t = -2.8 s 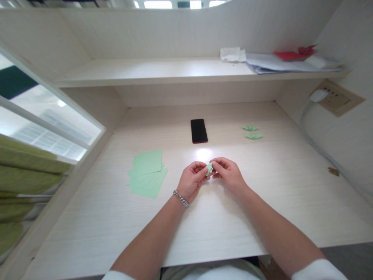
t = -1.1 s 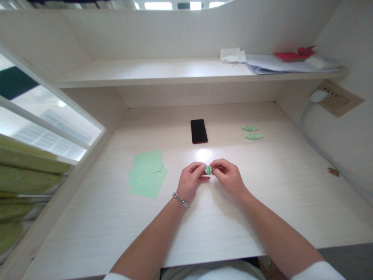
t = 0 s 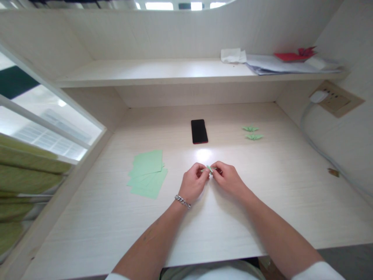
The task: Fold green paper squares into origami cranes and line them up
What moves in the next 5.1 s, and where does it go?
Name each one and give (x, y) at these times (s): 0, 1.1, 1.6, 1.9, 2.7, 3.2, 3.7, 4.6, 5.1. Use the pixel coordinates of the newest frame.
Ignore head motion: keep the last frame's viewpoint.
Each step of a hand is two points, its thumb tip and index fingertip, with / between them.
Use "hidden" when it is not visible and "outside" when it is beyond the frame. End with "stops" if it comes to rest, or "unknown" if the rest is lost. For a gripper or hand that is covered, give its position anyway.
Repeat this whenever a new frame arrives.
green origami crane: (209, 170) (209, 166) (208, 164) (208, 165) (210, 168) (210, 167) (210, 165) (209, 165) (209, 162)
left hand: (209, 171)/(208, 172) (206, 165)/(206, 171) (203, 165)/(205, 172) (201, 165)/(203, 171) (209, 168)/(208, 175) (207, 168)/(207, 175) (204, 166)/(206, 172) (202, 166)/(203, 172) (205, 165)/(206, 172)
right hand: (213, 170)/(210, 172) (214, 165)/(215, 169) (215, 164)/(215, 169) (215, 166)/(215, 169) (213, 167)/(214, 172) (215, 164)/(215, 171) (216, 163)/(216, 171) (221, 161)/(222, 171) (225, 156)/(219, 168)

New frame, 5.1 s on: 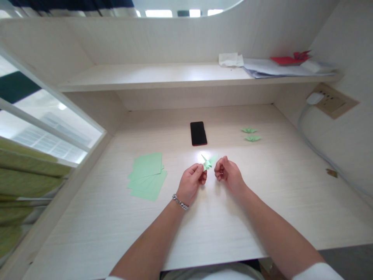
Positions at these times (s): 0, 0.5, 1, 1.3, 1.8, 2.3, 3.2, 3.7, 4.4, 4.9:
green origami crane: (208, 163) (210, 167) (210, 166) (211, 165) (218, 162) (211, 163) (209, 162) (210, 161) (208, 161) (207, 159)
left hand: (204, 166)/(205, 174) (206, 167)/(207, 174) (204, 166)/(202, 173) (203, 167)/(205, 173) (200, 166)/(203, 171) (202, 166)/(202, 171) (199, 164)/(200, 167) (200, 165)/(199, 168) (197, 164)/(198, 166) (198, 163)/(198, 165)
right hand: (224, 157)/(218, 170) (213, 163)/(213, 174) (214, 162)/(214, 168) (216, 161)/(217, 171) (220, 159)/(222, 168) (216, 161)/(216, 166) (218, 159)/(220, 163) (220, 158)/(219, 163) (219, 159)/(218, 164) (221, 157)/(221, 161)

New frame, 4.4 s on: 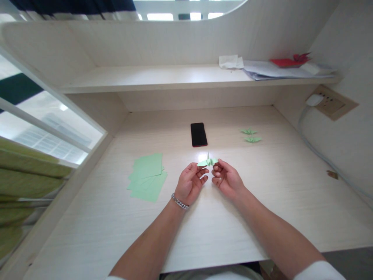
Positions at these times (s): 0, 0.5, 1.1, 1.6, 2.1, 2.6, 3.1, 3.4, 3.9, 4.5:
green origami crane: (209, 162) (207, 160) (215, 158) (262, 147) (257, 148) stops
left hand: (197, 165)/(198, 167) (198, 164)/(198, 166) (205, 166)/(206, 168) (209, 168)/(210, 168) (212, 169)/(211, 170) (212, 170)/(212, 171) (213, 171)/(212, 172) (212, 172)/(211, 174) (174, 182)/(176, 181) (163, 170)/(151, 167)
right hand: (219, 160)/(218, 165) (222, 158)/(221, 162) (220, 161)/(220, 160) (265, 149)/(264, 149) (263, 151)/(260, 150) (262, 152)/(261, 150) (258, 160)/(256, 160) (216, 176)/(212, 177) (209, 173)/(206, 173) (208, 176)/(206, 175)

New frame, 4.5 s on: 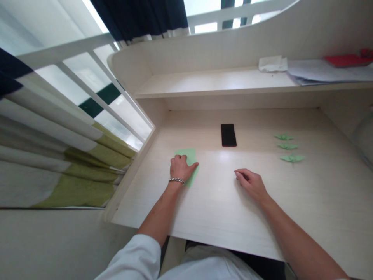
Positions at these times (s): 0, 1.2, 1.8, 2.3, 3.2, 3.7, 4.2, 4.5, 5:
green paper square: (185, 158) (208, 160) (234, 169) (234, 171) (235, 169) (235, 168) (236, 160) (237, 163) (240, 163)
left hand: (197, 163)/(187, 159) (204, 166)/(195, 171) (227, 175)/(224, 181) (227, 176)/(220, 174) (228, 165)/(226, 159) (229, 165)/(225, 155) (231, 163)/(226, 154) (232, 166)/(230, 158) (231, 162)/(230, 157)
right hand: (238, 175)/(235, 173) (242, 167)/(236, 168) (244, 172)/(243, 170) (244, 173)/(245, 169) (255, 168)/(253, 168) (253, 173)/(246, 159) (243, 168)/(240, 167) (243, 168)/(244, 165) (246, 166)/(248, 163)

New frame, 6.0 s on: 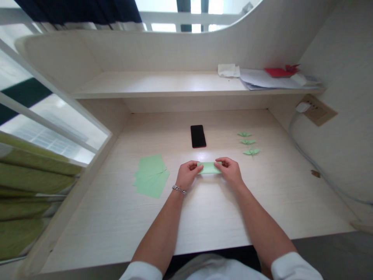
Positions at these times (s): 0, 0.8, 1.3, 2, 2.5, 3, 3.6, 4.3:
green paper square: (209, 167) (210, 167) (210, 168) (210, 170) (210, 173) (211, 173) (212, 176) (212, 172)
left hand: (204, 167)/(202, 166) (204, 167)/(202, 167) (204, 167)/(202, 167) (203, 167)/(203, 163) (204, 170)/(204, 167) (206, 170)/(204, 167) (208, 170)/(204, 166) (211, 170)/(208, 172)
right hand: (215, 164)/(216, 162) (215, 164)/(216, 162) (216, 164)/(215, 163) (216, 165)/(215, 163) (215, 169)/(213, 167) (214, 168)/(212, 169) (212, 167)/(211, 169) (214, 163)/(213, 165)

